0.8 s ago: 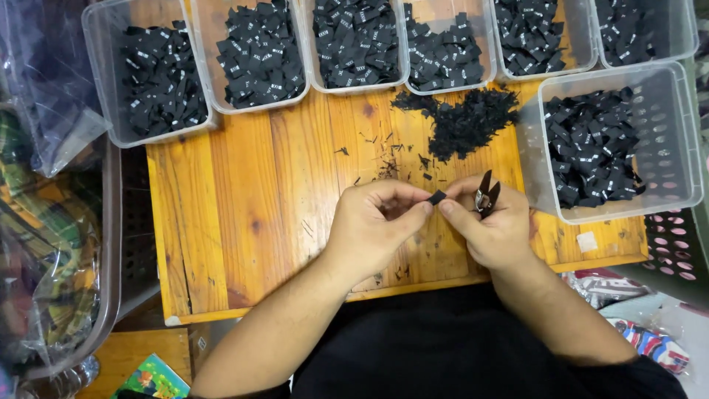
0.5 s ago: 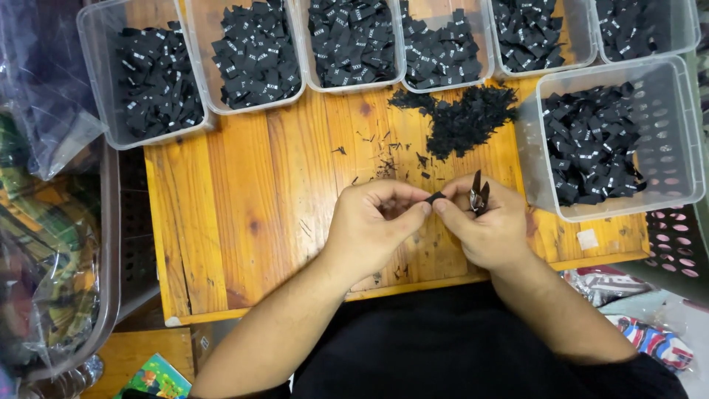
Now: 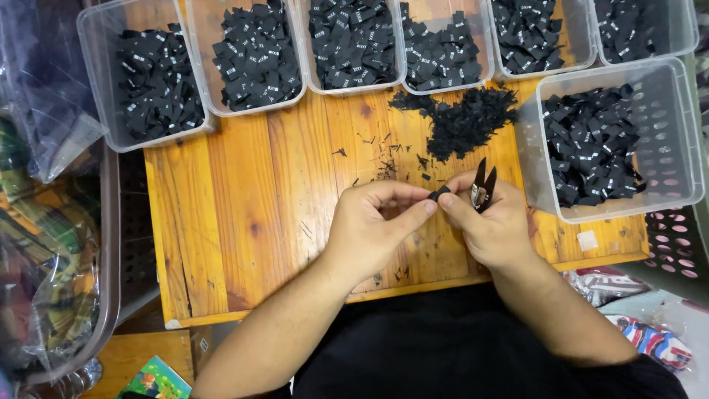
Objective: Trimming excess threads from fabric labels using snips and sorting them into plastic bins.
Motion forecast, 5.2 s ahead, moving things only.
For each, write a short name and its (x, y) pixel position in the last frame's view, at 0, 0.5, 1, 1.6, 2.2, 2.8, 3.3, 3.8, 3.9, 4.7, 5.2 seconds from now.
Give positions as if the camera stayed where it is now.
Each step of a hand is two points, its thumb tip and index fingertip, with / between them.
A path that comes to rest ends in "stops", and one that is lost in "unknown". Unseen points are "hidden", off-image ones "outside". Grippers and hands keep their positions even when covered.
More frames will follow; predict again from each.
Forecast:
small black fabric label: (439, 194) (435, 195) (434, 199) (436, 197) (435, 199) (434, 197) (437, 199) (434, 197) (431, 198) (418, 184) (420, 190)
black thread snips: (482, 190) (485, 185) (484, 192) (476, 190) (478, 196) (486, 192) (487, 197) (486, 195) (484, 194) (438, 195) (430, 205)
left hand: (430, 207)/(431, 194) (429, 204)/(432, 199) (429, 209)/(433, 203) (425, 215)/(437, 203) (427, 215)/(434, 209) (425, 207)/(427, 202) (432, 208)/(434, 202) (427, 211)/(425, 168) (433, 212)/(437, 187) (409, 189)/(413, 179) (417, 195)/(417, 186)
right hand: (442, 197)/(444, 195) (447, 192)/(439, 186) (440, 195)/(440, 192) (440, 196)/(442, 192) (437, 199)/(439, 197) (455, 197)/(442, 189) (445, 198)/(443, 193) (443, 194)/(445, 193) (442, 195)/(442, 194) (446, 199)/(420, 215) (438, 208)/(421, 234)

